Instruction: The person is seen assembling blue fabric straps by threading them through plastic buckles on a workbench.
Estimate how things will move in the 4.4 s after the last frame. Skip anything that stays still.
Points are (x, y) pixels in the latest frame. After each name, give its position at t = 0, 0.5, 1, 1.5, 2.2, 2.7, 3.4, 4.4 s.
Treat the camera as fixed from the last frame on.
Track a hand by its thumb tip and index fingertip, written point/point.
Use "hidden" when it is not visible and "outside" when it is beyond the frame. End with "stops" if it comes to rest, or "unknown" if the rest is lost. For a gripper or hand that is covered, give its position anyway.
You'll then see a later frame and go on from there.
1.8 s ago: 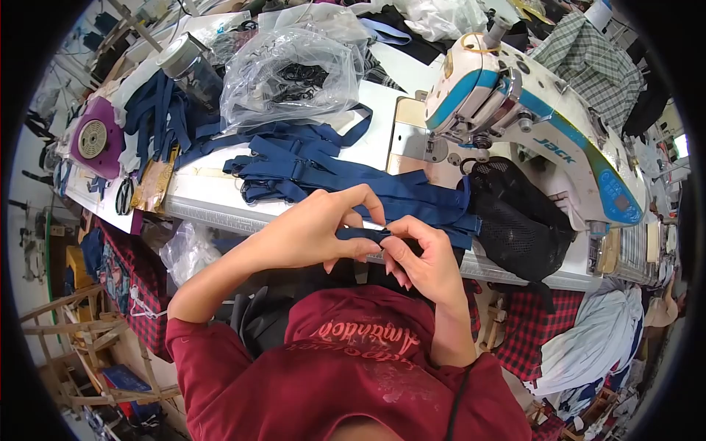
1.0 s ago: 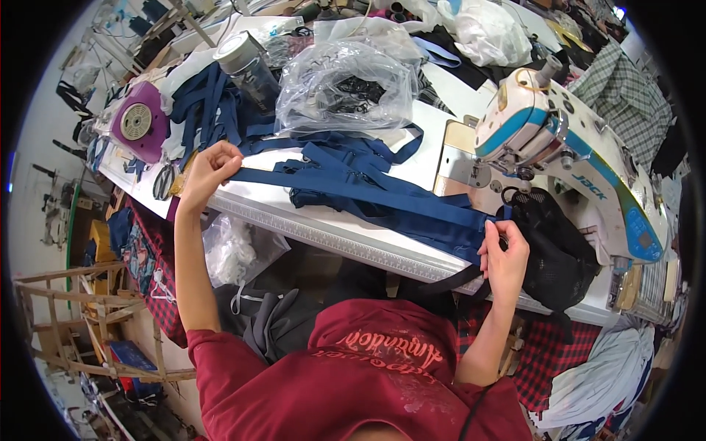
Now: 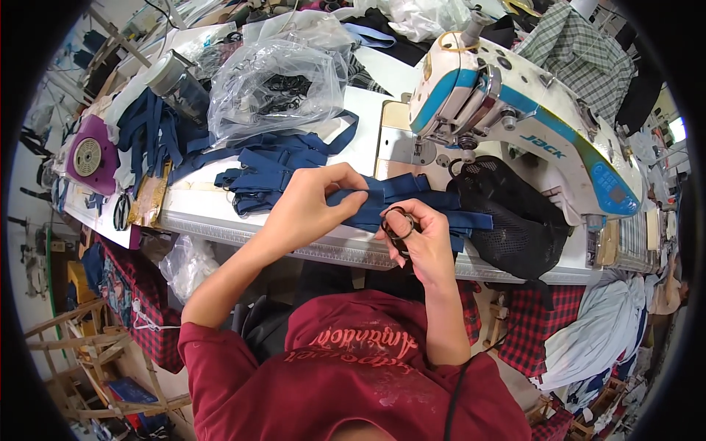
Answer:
blue fabric strap with buckle: (355, 200) (359, 225) (355, 208) (370, 221) (408, 183) (376, 209) (368, 213) (361, 229)
bunch of black rings: (398, 225) (389, 223) (388, 225) (398, 221) (452, 239) (418, 219) (418, 217) (403, 225)
left hand: (359, 200)/(355, 194) (369, 237)/(362, 224) (353, 203)/(345, 210) (357, 226)/(359, 224) (409, 187)/(406, 172) (387, 200)/(379, 195) (378, 198)/(374, 200) (379, 207)/(373, 208)
right hand: (393, 211)/(384, 216) (371, 216)/(371, 221) (379, 214)/(375, 210) (380, 211)/(379, 219) (465, 205)/(453, 190) (396, 225)/(391, 185) (376, 219)/(397, 184) (376, 222)/(383, 189)

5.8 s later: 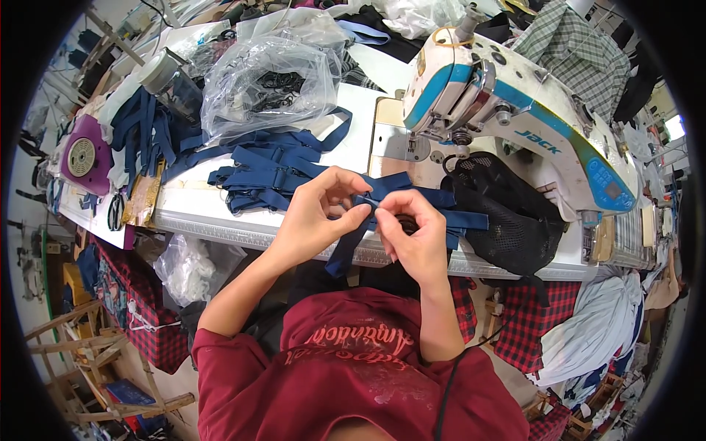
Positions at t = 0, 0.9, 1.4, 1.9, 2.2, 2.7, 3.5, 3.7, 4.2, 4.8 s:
blue fabric strap with buckle: (353, 234) (356, 236) (345, 249) (343, 221) (344, 246) (355, 223) (359, 191) (346, 188) (346, 189) hidden
blue fabric strap with buckle: (335, 135) (335, 135) (335, 135) (335, 135) (335, 135) (335, 135) (335, 135) (335, 135) (330, 135) (306, 139)
bunch of black rings: (406, 225) (405, 223) (393, 227) (386, 229) (394, 231) (394, 229) (488, 234) (478, 225) (436, 241) (393, 235)
left hand: (366, 214)/(362, 191) (365, 214)/(365, 196) (361, 214)/(360, 205) (353, 216)/(356, 206) (354, 233)/(355, 227) (362, 239)/(362, 217) (256, 209)/(255, 182) (249, 193)/(249, 159) (304, 134)/(313, 126) (328, 95)/(332, 101)
right hand: (378, 217)/(380, 210) (375, 216)/(381, 215) (373, 217)/(377, 214) (365, 216)/(366, 206) (368, 225)/(361, 223) (367, 224)/(366, 224) (501, 203)/(497, 204) (465, 207)/(463, 207) (437, 206)/(433, 204) (397, 198)/(371, 196)

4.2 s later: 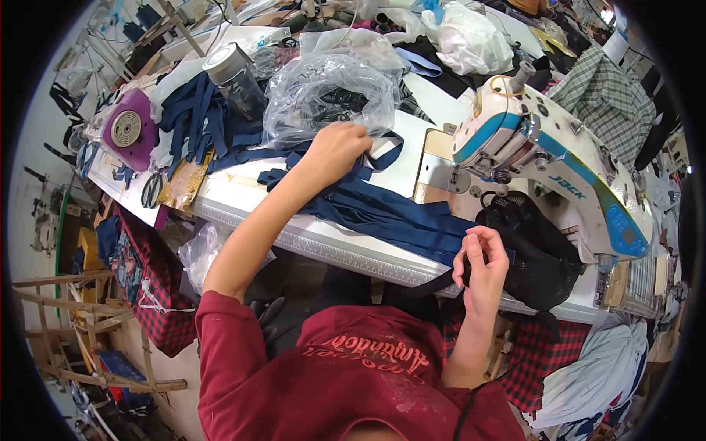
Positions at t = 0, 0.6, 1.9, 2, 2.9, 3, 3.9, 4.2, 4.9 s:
blue fabric strap with buckle: (384, 157) (385, 159) (360, 211) (362, 212) (408, 236) (409, 236) (418, 258) (420, 262) (400, 251)
bunch of black rings: (468, 268) (430, 257) (435, 244) (436, 245) (424, 263) (424, 262) hidden hidden (455, 246)
pile of blue fabric straps: (375, 207) (375, 207) (375, 207) (375, 207) (375, 207) (375, 207) (375, 207) (386, 204) (385, 188)
left hand: (357, 152)/(366, 145) (401, 122)/(401, 128) (273, 162)/(288, 173) (288, 158)/(300, 170) (417, 248)/(412, 240) (417, 248)/(411, 238) (405, 238)/(403, 231) (405, 251)/(403, 242) (423, 237)/(417, 233)
right hand: (472, 236)/(469, 234) (439, 224)/(415, 219) (447, 233)/(439, 225) (448, 234)/(441, 225) (425, 238)/(412, 250) (425, 238)/(412, 250) (442, 249)/(453, 249) (462, 230)/(470, 236) (434, 233)/(442, 235)

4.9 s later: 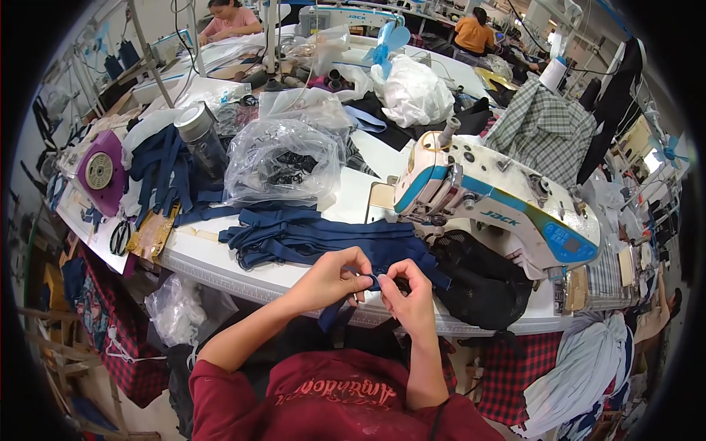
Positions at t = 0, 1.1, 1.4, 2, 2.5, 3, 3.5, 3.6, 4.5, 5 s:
blue fabric strap with buckle: (351, 295) (360, 294) (362, 298) (348, 300) (345, 304) (344, 297) (340, 293) (339, 291) (342, 299) (336, 307)
bunch of black rings: (402, 286) (392, 287) (388, 292) (391, 289) (392, 288) (386, 290) (374, 295) (377, 294) stops
left hand: (371, 281)/(366, 279) (364, 275)/(357, 270) (365, 280)/(359, 271) (361, 279)/(352, 262) (361, 288)/(361, 273) (357, 288)/(356, 274) (352, 285)/(347, 275) (349, 283)/(344, 273) (349, 292)/(345, 280) (346, 293)/(344, 283)
right hand: (381, 277)/(389, 277) (364, 294)/(372, 258) (361, 298)/(365, 262) (368, 284)/(374, 282) (370, 286)/(372, 283) (368, 281)/(368, 272) (363, 282)/(362, 273) (362, 283)/(362, 273) (360, 286)/(360, 278) (358, 289)/(354, 291)

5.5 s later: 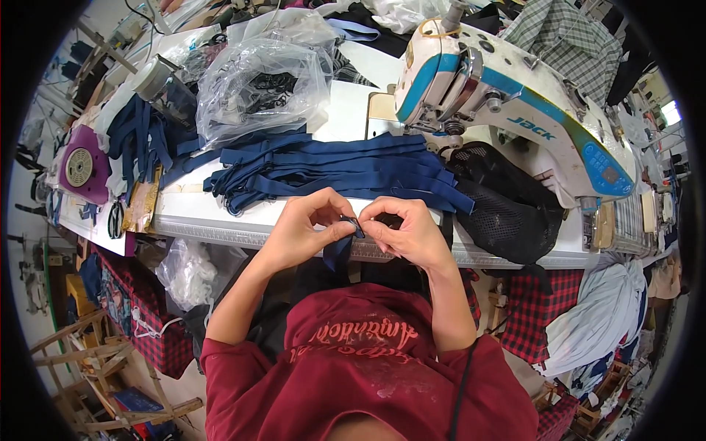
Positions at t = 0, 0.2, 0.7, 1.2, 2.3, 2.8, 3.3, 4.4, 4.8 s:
blue fabric strap with buckle: (340, 244) (340, 244) (340, 231) (329, 227) (334, 228) (341, 221) (359, 239) (303, 213) (324, 217)
bunch of black rings: (388, 223) (387, 222) (387, 227) (378, 229) (380, 222) (404, 235) hidden hidden hidden
left hand: (352, 228)/(347, 217) (352, 225)/(346, 215) (346, 222)/(345, 210) (339, 217)/(337, 207) (351, 233)/(348, 208) (339, 238)/(334, 211) (321, 263)/(328, 251) (279, 223)/(274, 212) (335, 226)/(328, 207)
right hand: (362, 223)/(359, 224) (364, 221)/(361, 224) (362, 225)/(363, 218) (357, 219)/(355, 209) (356, 218)/(354, 220) (397, 200)/(388, 202) (507, 175)/(495, 174) (357, 210)/(362, 196) (354, 210)/(360, 205)

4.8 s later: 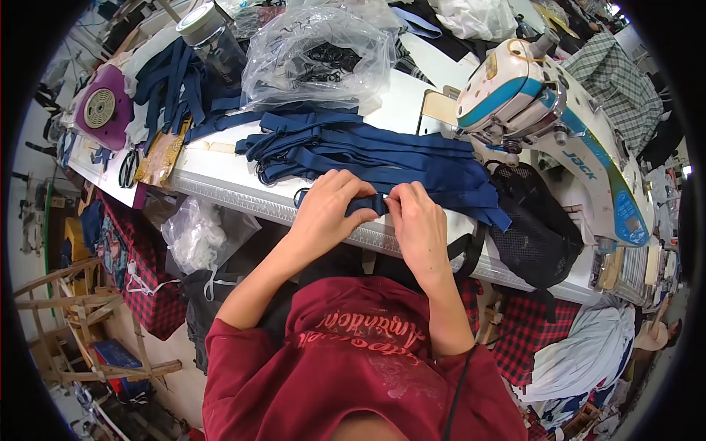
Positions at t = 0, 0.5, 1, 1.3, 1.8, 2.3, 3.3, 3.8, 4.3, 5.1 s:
blue fabric strap with buckle: (373, 204) (378, 209) (364, 181) (342, 170) (392, 179) (374, 184) stops
blue fabric strap with buckle: hidden hidden hidden hidden hidden (326, 110) (349, 116) (408, 153) (367, 141) (316, 171)
bunch of black rings: hidden (417, 207) (436, 194) hidden hidden hidden hidden (422, 182) (479, 208) (459, 213)
left hand: (369, 214)/(367, 193) (364, 208)/(362, 195) (299, 169)/(288, 173) (279, 147)/(270, 142) (375, 187)/(381, 161) (314, 116)/(314, 109) (350, 112)/(346, 98) (395, 166)/(393, 157) (254, 100)/(233, 93) (157, 155)/(155, 150)
right hand: (391, 202)/(398, 199) (399, 201)/(408, 200) (417, 184)/(427, 180) (418, 180)/(421, 166) (420, 178)/(426, 168) (443, 184)/(447, 173) (449, 177)/(451, 165) (423, 155)/(413, 164) (480, 177)/(477, 191) (467, 180)/(458, 173)

